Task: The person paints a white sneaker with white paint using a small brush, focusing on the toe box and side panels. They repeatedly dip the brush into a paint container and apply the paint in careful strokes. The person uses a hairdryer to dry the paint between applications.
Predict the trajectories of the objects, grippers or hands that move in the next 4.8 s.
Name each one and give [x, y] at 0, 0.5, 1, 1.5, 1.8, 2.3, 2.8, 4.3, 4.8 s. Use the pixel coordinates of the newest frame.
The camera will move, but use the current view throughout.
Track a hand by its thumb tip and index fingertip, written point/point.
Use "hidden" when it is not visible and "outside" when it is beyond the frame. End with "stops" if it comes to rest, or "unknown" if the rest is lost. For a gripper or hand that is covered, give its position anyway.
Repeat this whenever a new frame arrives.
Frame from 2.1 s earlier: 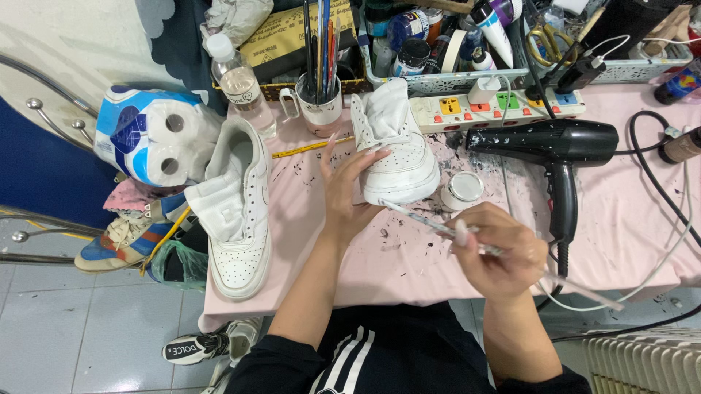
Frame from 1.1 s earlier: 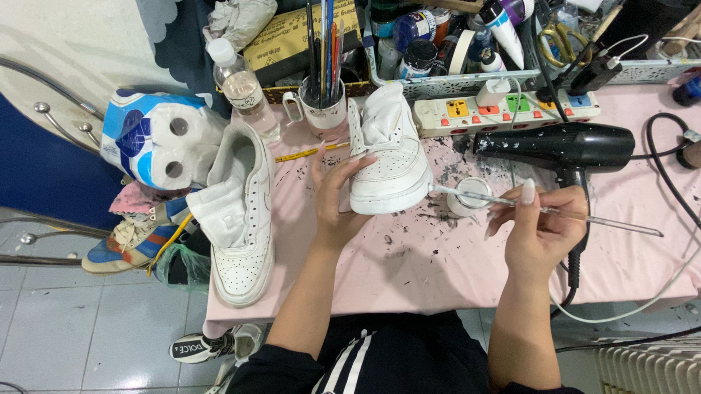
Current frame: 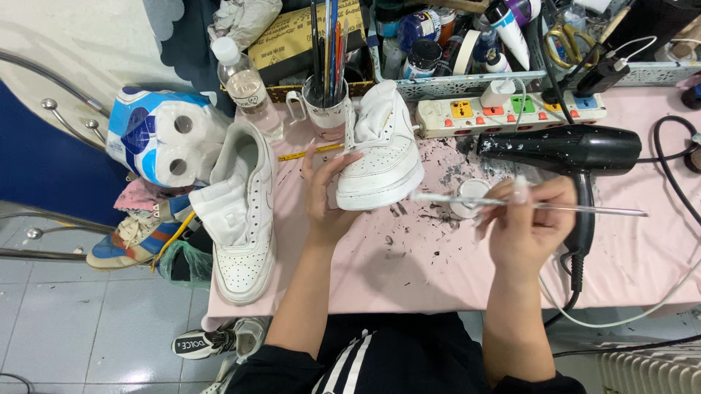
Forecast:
white sneaker with freshly painted sole: [380, 150] [379, 149] [380, 149] [382, 150] [380, 149] [382, 150] [385, 150] [363, 183] [361, 183]
thin clear-handled paintbrush: [528, 205] [527, 228] [542, 223] [522, 214] [526, 200] [551, 210] [523, 191] [533, 199] [568, 222]
left hand: [382, 197]/[342, 161] [383, 195]/[341, 159] [383, 196]/[341, 159] [384, 193]/[344, 161] [379, 193]/[340, 159] [377, 190]/[343, 160] [383, 193]/[346, 160] [347, 241]/[329, 209] [349, 243]/[326, 214]
right hand: [517, 186]/[525, 200] [502, 202]/[519, 212] [534, 200]/[540, 211] [516, 199]/[524, 206] [517, 178]/[523, 193] [531, 183]/[538, 198] [502, 185]/[516, 186] [505, 185]/[502, 191] [545, 200]/[539, 212]

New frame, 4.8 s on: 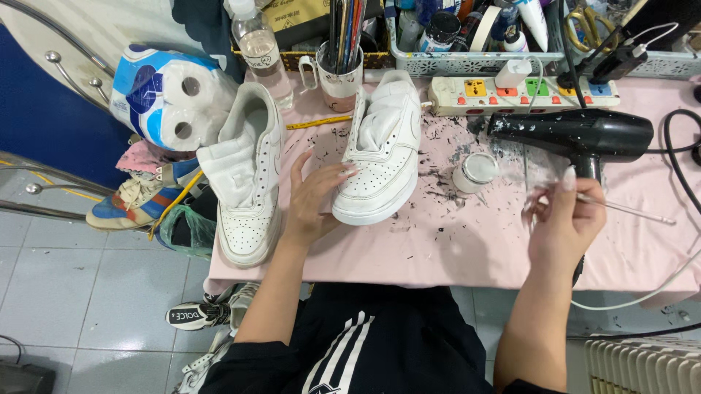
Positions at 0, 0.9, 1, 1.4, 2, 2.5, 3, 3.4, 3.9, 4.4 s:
thin clear-handled paintbrush: [589, 199] [494, 220] [480, 213] [480, 221] [485, 254] [502, 209] [507, 205] [495, 201] [479, 206] [480, 276]
right hand: [567, 177]/[559, 189] [474, 205]/[479, 214] [465, 199]/[468, 212] [463, 207]/[467, 216] [455, 226]/[464, 230] [492, 193]/[497, 199] [488, 188]/[490, 199] [478, 188]/[480, 200] [463, 191]/[471, 193] [452, 246]/[462, 245]

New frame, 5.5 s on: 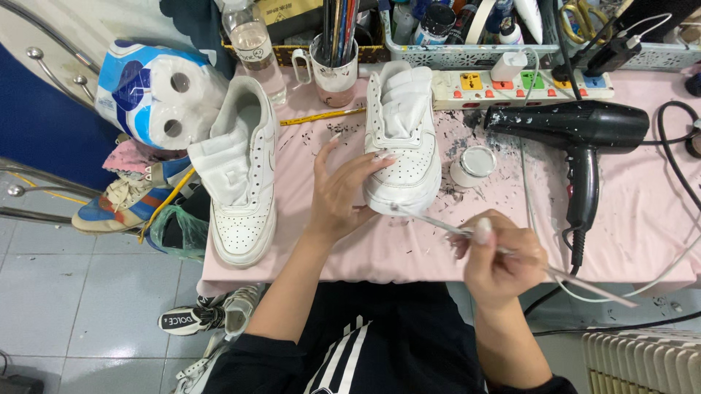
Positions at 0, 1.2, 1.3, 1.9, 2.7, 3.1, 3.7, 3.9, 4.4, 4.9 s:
white sneaker with freshly painted sole: [402, 140] [364, 135] [363, 134] [364, 134] [375, 128] [407, 128] [409, 134] [406, 148] [400, 147] [410, 132]
thin clear-handled paintbrush: [513, 255] [482, 142] [470, 137] [502, 142] [425, 192] stops
black hair dryer: [577, 125] [577, 125] [577, 125] [577, 125] [577, 125] [577, 125] [577, 125] [577, 125] [577, 125] [594, 121]
left hand: [397, 200]/[378, 164] [339, 194]/[304, 163] [341, 195]/[303, 162] [341, 195]/[305, 163] [361, 188]/[324, 153] [404, 193]/[371, 153] [389, 111]/[377, 63] [410, 83]/[401, 65] [400, 99]/[399, 99] [387, 84]/[390, 76]
right hand: [484, 223]/[487, 235] [469, 135]/[473, 147] [458, 133]/[461, 143] [485, 133]/[489, 139] [470, 186]/[464, 176] [444, 196]/[435, 168] [429, 189]/[429, 165] [430, 194]/[427, 171] [441, 195]/[441, 159] [578, 167]/[593, 172]

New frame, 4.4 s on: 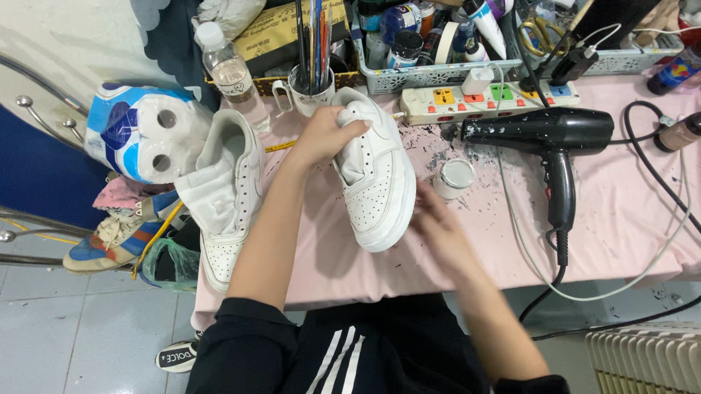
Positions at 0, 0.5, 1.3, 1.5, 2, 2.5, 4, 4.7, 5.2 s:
white sneaker with freshly painted sole: [373, 170] [380, 155] [347, 156] [346, 155] [344, 151] [330, 148] [262, 153] [270, 159] [283, 150]
black hair dryer: [549, 131] [551, 133] [587, 122] [586, 131] [578, 150] [581, 201] [565, 130] [599, 161] [599, 149]
left hand: [368, 125]/[368, 125] [354, 113]/[357, 106] [326, 140]/[324, 121] [324, 141]/[324, 122] [322, 142]/[318, 121] [307, 134]/[306, 117] [282, 194]/[259, 185] [250, 188]/[244, 178] [243, 173]/[236, 163]
right hand: [416, 211]/[412, 178] [544, 176]/[558, 179] [567, 175]/[588, 164] [563, 180]/[584, 166] [568, 186]/[596, 162] [595, 221]/[612, 195] [556, 174]/[600, 148] [567, 196]/[594, 183] [569, 191]/[602, 181]

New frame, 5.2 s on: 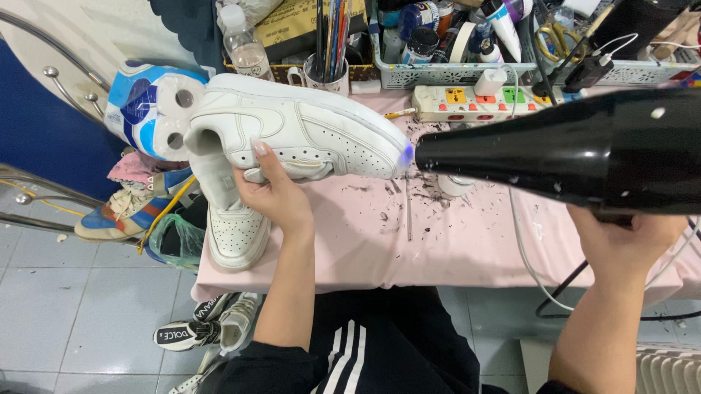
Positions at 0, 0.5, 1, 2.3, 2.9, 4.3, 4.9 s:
white sneaker with freshly painted sole: [298, 129] [293, 128] [291, 131] [311, 115] [350, 123] [334, 123] [340, 113]
black hair dryer: [600, 151] [602, 128] [606, 145] [602, 151] [635, 165] [670, 134] [627, 236]
left hand: [259, 147]/[252, 138] [249, 148]/[243, 138] [238, 151]/[238, 141] [261, 135]/[255, 125] [303, 137]/[296, 126] [293, 141]/[288, 133] [268, 122]/[280, 113]
right hand: [569, 190]/[601, 182] [571, 176]/[596, 167] [574, 184]/[605, 167] [555, 192]/[575, 195] [580, 209]/[604, 207] [628, 196]/[652, 197] [572, 206]/[614, 202]

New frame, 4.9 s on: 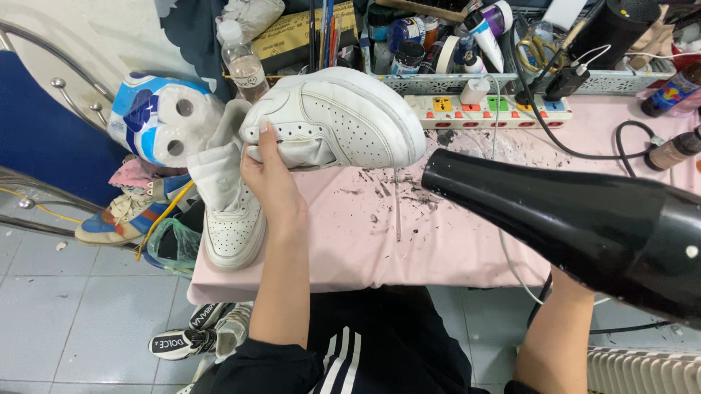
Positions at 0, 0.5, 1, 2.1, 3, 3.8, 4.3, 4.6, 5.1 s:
white sneaker with freshly painted sole: [331, 118] [326, 134] [355, 147] [357, 167] [356, 172] [378, 159] stops
thin clear-handled paintbrush: [396, 197] [396, 197] hidden hidden hidden [468, 151] [461, 152] [478, 154] [491, 166]
black hair dryer: [602, 232] [614, 187] [567, 109] [502, 141] stops
left hand: [264, 126]/[274, 118] [291, 130]/[291, 121] [326, 143]/[327, 123] [336, 143]/[312, 127] [346, 156]/[328, 132] [363, 131]/[358, 119] [372, 144]/[347, 115] [378, 150]/[355, 112] [382, 152]/[361, 109]
right hand: [552, 206]/[590, 201] [596, 198]/[652, 189] [548, 163]/[562, 163] [394, 207]/[403, 188] [490, 201]/[490, 176] [459, 157]/[466, 162] [452, 160]/[456, 162] [467, 168]/[466, 165] [492, 166]/[495, 180]

